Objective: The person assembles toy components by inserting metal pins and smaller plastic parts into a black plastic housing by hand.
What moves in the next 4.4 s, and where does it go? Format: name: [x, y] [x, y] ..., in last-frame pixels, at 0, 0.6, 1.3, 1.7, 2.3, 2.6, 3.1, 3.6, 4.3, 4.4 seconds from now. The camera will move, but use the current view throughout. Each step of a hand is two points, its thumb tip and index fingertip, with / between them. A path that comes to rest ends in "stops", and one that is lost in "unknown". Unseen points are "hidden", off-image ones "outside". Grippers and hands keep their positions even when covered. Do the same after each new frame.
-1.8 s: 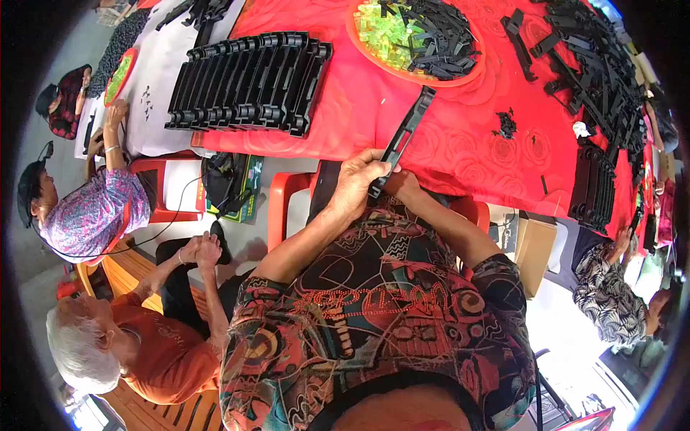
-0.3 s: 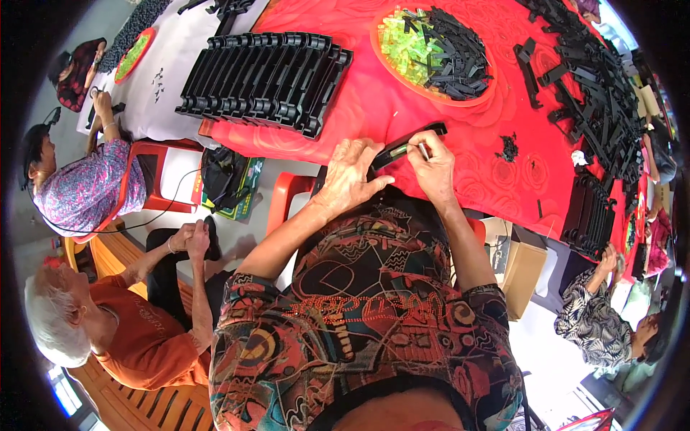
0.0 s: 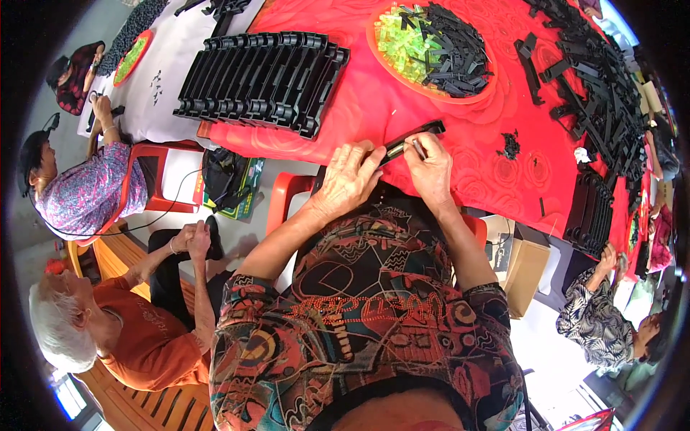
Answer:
long black plastic housing: [402, 145] [405, 146] [405, 141] [406, 151] [397, 159] [395, 166] [393, 172] stops
thin metal pin tool: [419, 150] [447, 152] hidden hidden [417, 158] [418, 166] [403, 181] [396, 191] [438, 165] [434, 164]
left hand: [376, 173]/[382, 149] [373, 173]/[391, 155] [376, 167]/[389, 151] [371, 176]/[386, 160] [372, 188]/[369, 176] [368, 184]/[364, 175] [374, 186]/[384, 178] stops
right hand: [408, 147]/[411, 143] [435, 146]/[432, 144] [411, 197]/[410, 191] [432, 197]/[433, 190] [402, 156]/[407, 157] [403, 163]/[408, 164] [399, 177]/[403, 167] [402, 194]/[395, 176] [456, 148]/[444, 137] [460, 146]/[446, 134]

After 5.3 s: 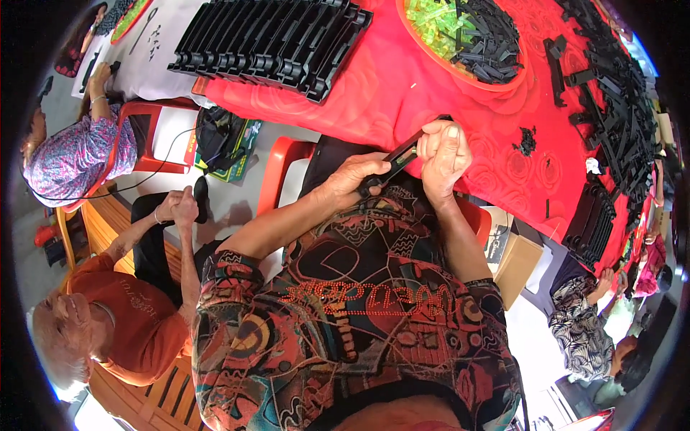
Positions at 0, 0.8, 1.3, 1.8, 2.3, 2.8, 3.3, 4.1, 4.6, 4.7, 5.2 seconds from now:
long black plastic housing: [403, 156] [404, 157] [404, 156] [405, 145] [419, 167] [436, 178] [431, 165] [435, 160] [439, 167] [440, 167] [438, 151]
left hand: [387, 165]/[397, 160] [387, 165]/[394, 162] [392, 167]/[399, 160] [394, 158]/[390, 168] [405, 177]/[422, 198] [420, 199]/[432, 214] [422, 188]/[430, 200] [430, 181]/[439, 198] [432, 193]/[441, 207] [432, 194]/[442, 208] [427, 168]/[434, 182]

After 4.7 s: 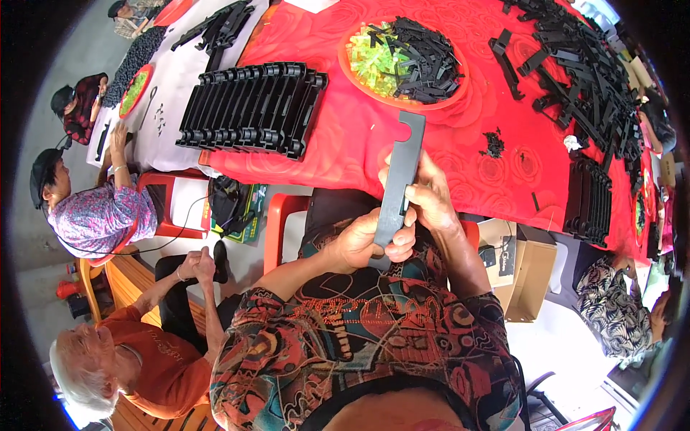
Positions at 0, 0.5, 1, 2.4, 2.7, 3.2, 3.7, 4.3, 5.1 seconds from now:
long black plastic housing: [398, 187] [395, 175] [406, 195] [407, 204] [409, 205] [403, 208] [400, 206] [386, 211] [385, 212]
left hand: [396, 212]/[409, 222] [388, 192]/[400, 203] [402, 206]/[412, 220] [386, 222]/[412, 225] [389, 230]/[413, 223] [394, 234]/[411, 225] [396, 206]/[407, 202] [392, 211]/[405, 213] [390, 215]/[399, 221]
right hand: [404, 186]/[394, 151] [443, 163]/[419, 147] [427, 155]/[397, 149] [428, 162]/[393, 158] [431, 163]/[396, 162] [418, 164]/[386, 179] [412, 159]/[384, 158] [385, 171]/[375, 161] [380, 174]/[371, 164]

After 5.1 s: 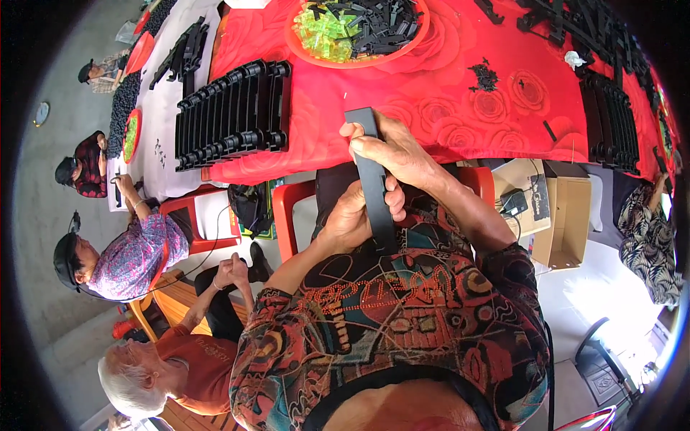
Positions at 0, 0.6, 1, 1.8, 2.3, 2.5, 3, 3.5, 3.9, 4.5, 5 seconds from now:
long black plastic housing: [372, 181] [375, 176] [377, 178] [377, 181] [381, 177] [394, 153] [360, 136] [358, 129] [361, 133] [360, 126] [377, 120]
thin metal pin tool: hidden hidden hidden hidden hidden hidden [426, 126] [419, 101] [412, 79] [399, 42] [442, 89]
small black plastic strip: hidden hidden hidden hidden hidden hidden hidden hidden hidden [369, 40] [407, 104]
left hand: [377, 184]/[391, 187] [380, 189]/[398, 184] [378, 188]/[400, 186] [376, 184]/[399, 184] [379, 179]/[403, 187] [374, 176]/[404, 189] [356, 161]/[361, 166] [355, 154]/[358, 158] [360, 157]/[361, 163] [358, 162]/[361, 165] [375, 158]/[374, 147]
right hand: [355, 143]/[347, 136] [361, 134]/[355, 132] [361, 137]/[353, 134] [361, 141]/[351, 136] [368, 133]/[356, 131] [396, 103]/[382, 103] [431, 91]/[418, 88] [406, 48]/[407, 48] [367, 31]/[379, 26] [375, 53]/[372, 39] [413, 93]/[412, 86]

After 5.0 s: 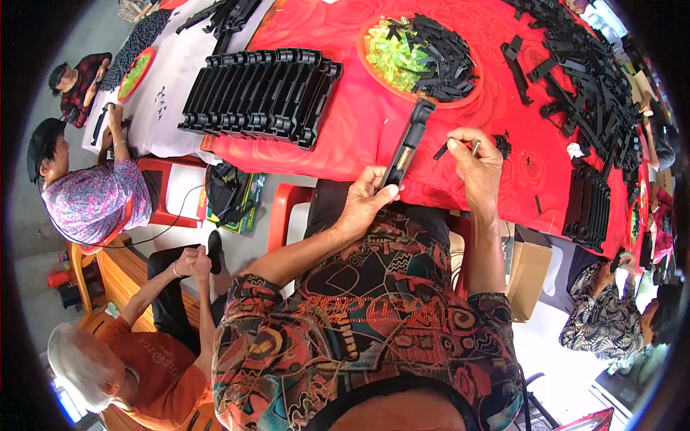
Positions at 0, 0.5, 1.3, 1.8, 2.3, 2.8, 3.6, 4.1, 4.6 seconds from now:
long black plastic housing: [405, 153] [408, 158] [405, 158] [402, 157] [402, 158] [398, 151] [395, 150] [394, 149] [386, 148]
thin metal pin tool: [475, 149] [443, 158] [432, 153] [426, 150] [414, 147] [409, 139] [409, 135] [409, 135] hidden
small black plastic strip: [442, 150] [416, 153] [406, 163] [402, 163] [402, 163] [397, 155] [394, 155] [393, 154] hidden
left hand: [393, 186]/[392, 176] [400, 193]/[401, 177] [399, 189]/[398, 175] [397, 187]/[396, 173] [397, 187]/[398, 173] [393, 179]/[394, 165] [393, 177]/[393, 162] [392, 176]/[392, 160] [383, 166]/[380, 174]
right hand: [450, 143]/[452, 137] [420, 154]/[423, 150] [417, 155]/[419, 151] [413, 155]/[416, 148] [411, 152]/[414, 141] [407, 145]/[408, 134] [408, 143]/[407, 135] [404, 141]/[406, 130] [395, 149]/[398, 139]

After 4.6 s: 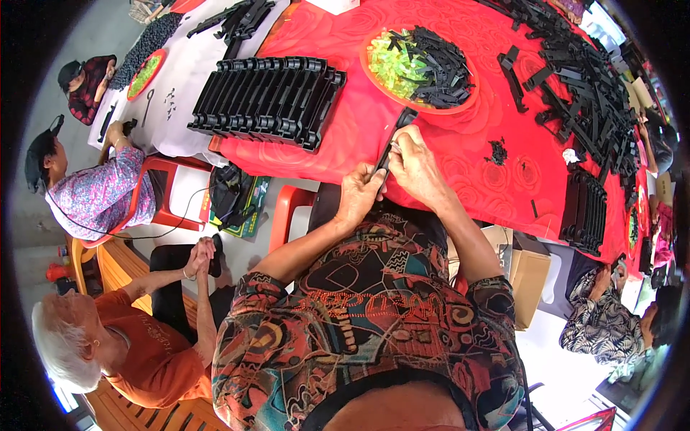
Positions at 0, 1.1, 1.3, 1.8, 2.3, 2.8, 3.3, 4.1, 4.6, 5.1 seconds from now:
long black plastic housing: [387, 153] [409, 162] stops
thin metal pin tool: hidden [424, 169] [424, 167] [422, 167] [420, 165] [419, 165] hidden hidden hidden [449, 176]
left hand: [384, 171]/[380, 178] [394, 180]/[393, 182] [397, 180]/[396, 183] [397, 180]/[393, 186] [392, 178]/[388, 185] [396, 173]/[395, 177] [400, 174]/[398, 180] [396, 174]/[393, 181] [399, 171]/[398, 175] [399, 177]/[403, 173]
right hand: [395, 153]/[398, 144] [403, 169]/[421, 151] [403, 170]/[423, 149] [401, 169]/[419, 152] [402, 168]/[416, 153] [402, 165]/[413, 152] [420, 153]/[422, 154] [419, 158]/[420, 158] [455, 147]/[444, 143] [461, 146]/[450, 146]

